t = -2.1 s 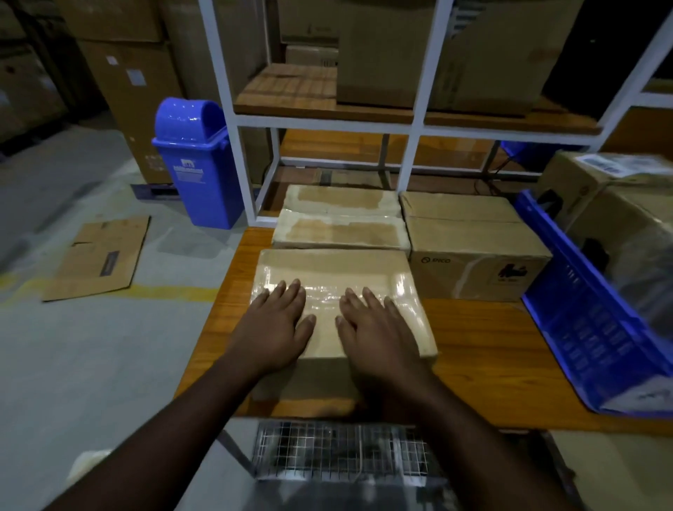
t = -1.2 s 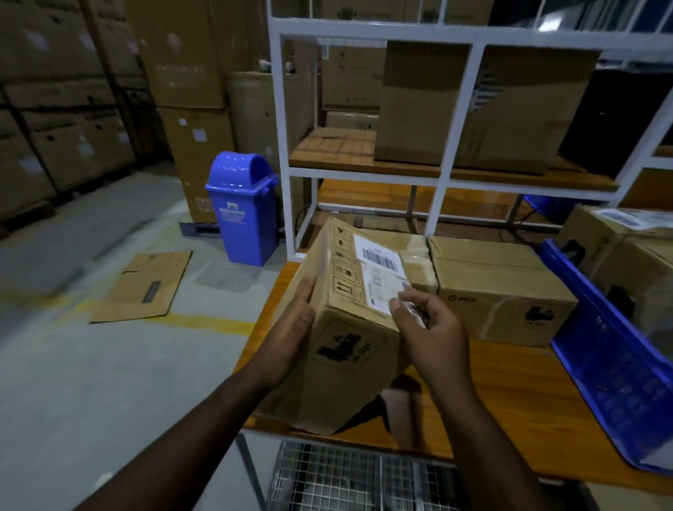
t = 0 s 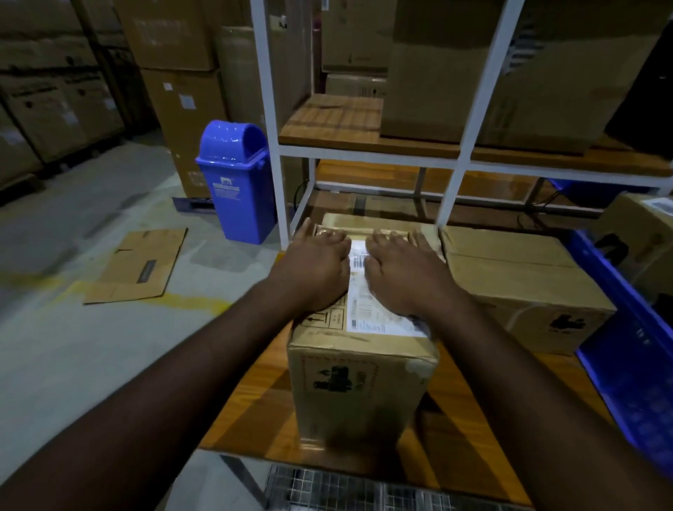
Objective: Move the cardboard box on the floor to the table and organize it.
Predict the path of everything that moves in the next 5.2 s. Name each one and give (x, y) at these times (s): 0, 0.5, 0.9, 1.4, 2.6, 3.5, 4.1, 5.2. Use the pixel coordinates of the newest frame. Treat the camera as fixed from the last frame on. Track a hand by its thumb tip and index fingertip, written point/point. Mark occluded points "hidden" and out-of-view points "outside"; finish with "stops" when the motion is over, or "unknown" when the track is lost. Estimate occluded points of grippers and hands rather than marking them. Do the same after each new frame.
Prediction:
PICO cardboard box with barcode label: (361, 332) (358, 344) (360, 343) (360, 350) (328, 371) (288, 413) (294, 398) (289, 374)
left hand: (350, 252)/(350, 238) (347, 269)/(354, 249) (337, 285)/(345, 276) (349, 348)/(354, 283) (289, 345)/(243, 273) (273, 306)/(255, 277) (274, 315)/(280, 285) (268, 362)/(281, 332)
right hand: (367, 255)/(370, 234) (369, 273)/(365, 258) (369, 284)/(367, 283) (377, 304)/(369, 288) (371, 351)/(421, 302) (301, 304)/(309, 284) (292, 296)/(292, 275) (308, 361)/(299, 339)

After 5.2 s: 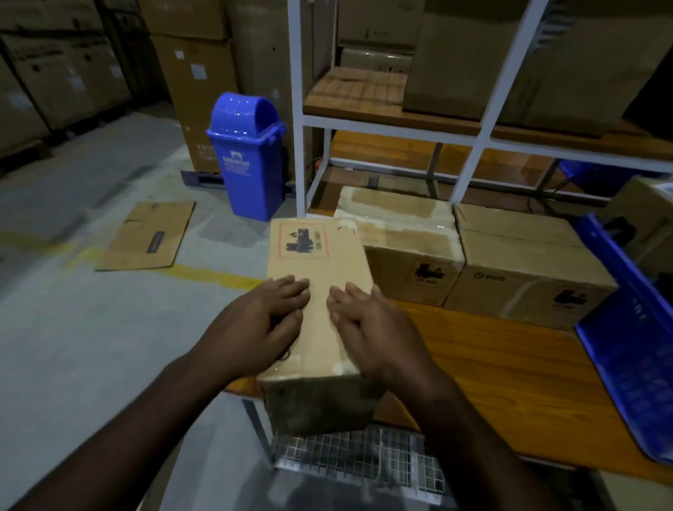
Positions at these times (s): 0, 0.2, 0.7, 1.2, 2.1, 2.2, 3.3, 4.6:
PICO cardboard box with barcode label: (319, 321) (318, 323) (324, 317) (323, 319) (318, 335) (319, 331) (315, 318) (301, 340)
left hand: (301, 310)/(311, 285) (306, 321)/(314, 299) (311, 382)/(318, 339) (305, 374)/(303, 334) (296, 231)/(293, 210) (298, 235)/(305, 219) (296, 268)/(304, 256) (250, 197)/(244, 180)
right hand: (336, 310)/(327, 293) (331, 320)/(318, 304) (347, 369)/(336, 351) (354, 368)/(366, 323) (321, 239)/(332, 216) (321, 236)/(329, 219) (327, 286)/(333, 282) (321, 253)/(339, 186)

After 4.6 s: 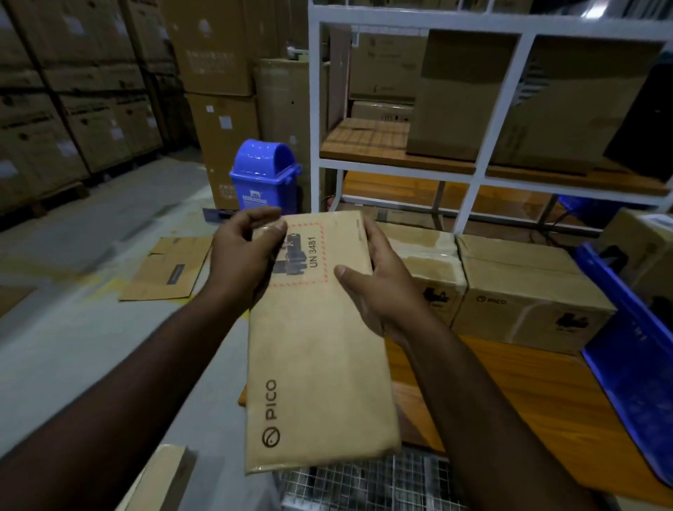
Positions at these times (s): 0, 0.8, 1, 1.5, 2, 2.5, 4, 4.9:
PICO cardboard box with barcode label: (319, 342) (320, 344) (318, 340) (319, 336) (319, 330) (318, 328) (503, 275) (585, 240)
left hand: (280, 222)/(275, 209) (307, 291)/(308, 267) (307, 286)/(307, 262) (303, 311)/(309, 291) (299, 328)/(312, 307) (299, 337)/(310, 319) (406, 280)/(398, 246) (529, 268)/(496, 244)
right hand: (336, 268)/(352, 213) (321, 278)/(315, 264) (319, 280)/(313, 272) (328, 310)/(320, 298) (336, 322)/(327, 312) (336, 339)/(325, 331) (585, 328)/(629, 299) (643, 228)/(668, 221)

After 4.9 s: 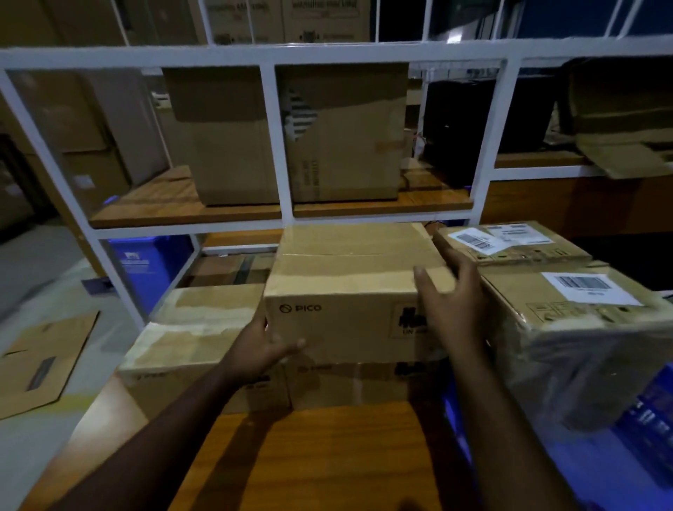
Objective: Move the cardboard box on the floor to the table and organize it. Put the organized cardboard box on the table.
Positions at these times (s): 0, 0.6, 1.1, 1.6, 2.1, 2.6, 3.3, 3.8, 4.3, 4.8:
left hand: (308, 340)/(291, 305) (319, 359)/(301, 327) (264, 418)/(247, 364) outside outside outside outside outside outside/(33, 498) (176, 483)/(196, 413)
right hand: (420, 264)/(448, 248) (403, 344)/(441, 320) (338, 419)/(371, 383) outside outside outside outside outside outside outside

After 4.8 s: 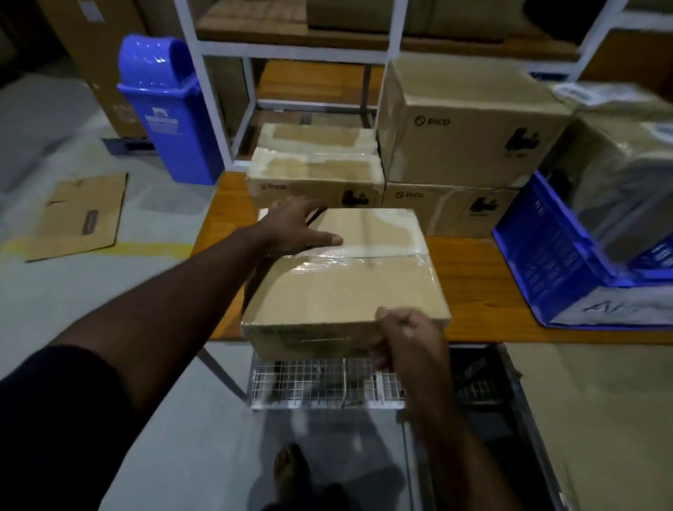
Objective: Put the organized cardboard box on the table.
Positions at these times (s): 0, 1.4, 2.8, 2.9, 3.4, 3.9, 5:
cardboard box with shiny tape seam: (345, 279) (347, 262) (348, 257) (349, 257) (340, 260) (345, 258) (318, 235)
left hand: (342, 239)/(337, 205) (332, 240)/(325, 214) (323, 270)/(313, 245) (316, 257)/(306, 229) (323, 231)/(302, 202) (325, 224)/(318, 197) (332, 186)/(303, 155)
right hand: (379, 310)/(378, 319) (361, 237)/(364, 212) (409, 261)/(402, 251) (406, 255)/(400, 241) (367, 226)/(380, 203) (349, 224)/(350, 200) (414, 212)/(389, 202)

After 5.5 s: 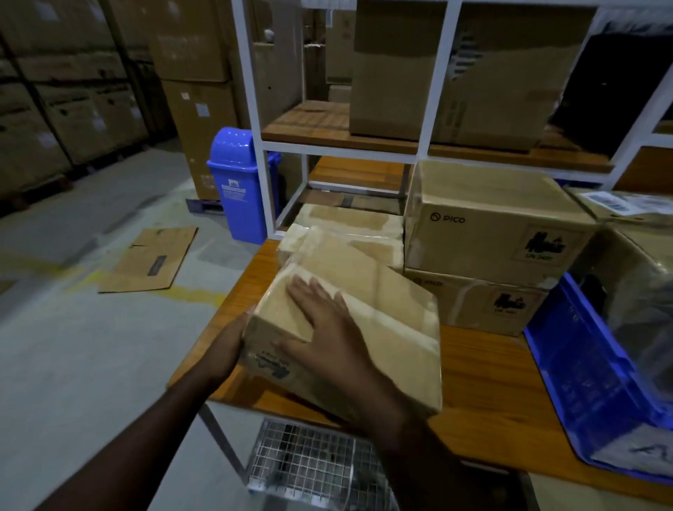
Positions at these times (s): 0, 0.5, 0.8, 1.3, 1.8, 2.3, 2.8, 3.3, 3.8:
left hand: (256, 308)/(277, 307) (327, 300)/(318, 265) (337, 298)/(332, 272) (328, 308)/(331, 288) (323, 325)/(328, 304) (299, 358)/(305, 329) (324, 297)/(312, 271) (331, 292)/(334, 269) (330, 293)/(327, 267)
right hand: (276, 338)/(289, 277) (364, 294)/(378, 268) (362, 299)/(374, 279) (352, 306)/(356, 292) (341, 328)/(339, 308) (402, 361)/(401, 346) (380, 306)/(399, 284) (356, 291)/(363, 271) (353, 296)/(353, 271)

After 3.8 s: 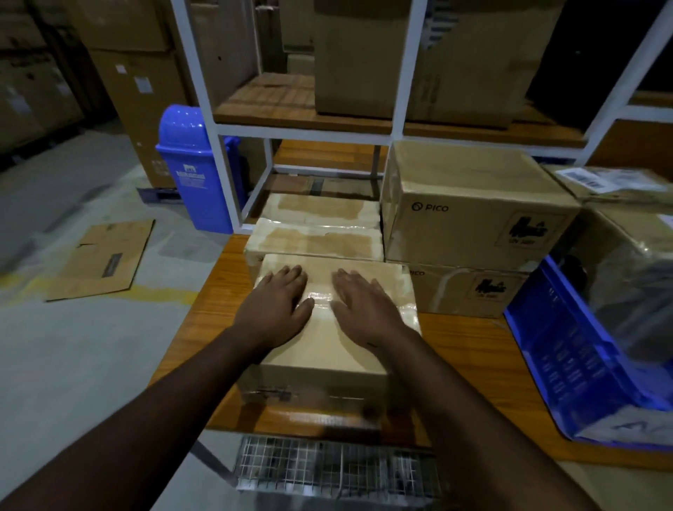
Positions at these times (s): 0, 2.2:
cardboard box with shiny tape seam: (331, 332) (329, 350)
left hand: (310, 297)/(303, 268) (279, 326)/(274, 286)
right hand: (335, 299)/(333, 271) (298, 316)/(304, 287)

